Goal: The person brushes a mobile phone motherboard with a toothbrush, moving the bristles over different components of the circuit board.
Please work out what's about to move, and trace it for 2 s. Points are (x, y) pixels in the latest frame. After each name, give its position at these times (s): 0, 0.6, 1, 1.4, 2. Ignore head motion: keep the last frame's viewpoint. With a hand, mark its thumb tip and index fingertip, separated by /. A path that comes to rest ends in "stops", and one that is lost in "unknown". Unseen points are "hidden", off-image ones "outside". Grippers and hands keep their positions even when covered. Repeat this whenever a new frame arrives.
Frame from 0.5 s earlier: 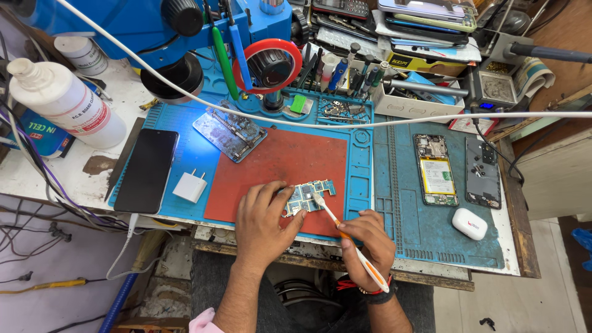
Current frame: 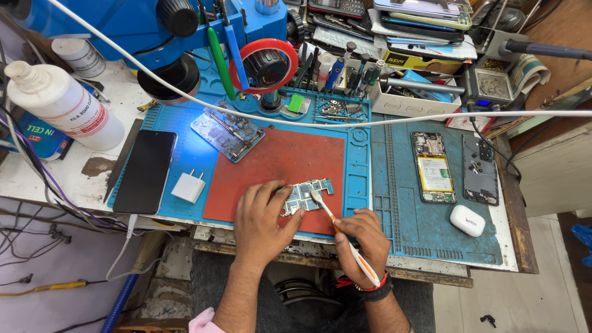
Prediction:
left hand: (302, 212)/(289, 189) (301, 212)/(289, 190) (258, 205)/(239, 189) (191, 209)/(143, 190) (162, 206)/(113, 178)

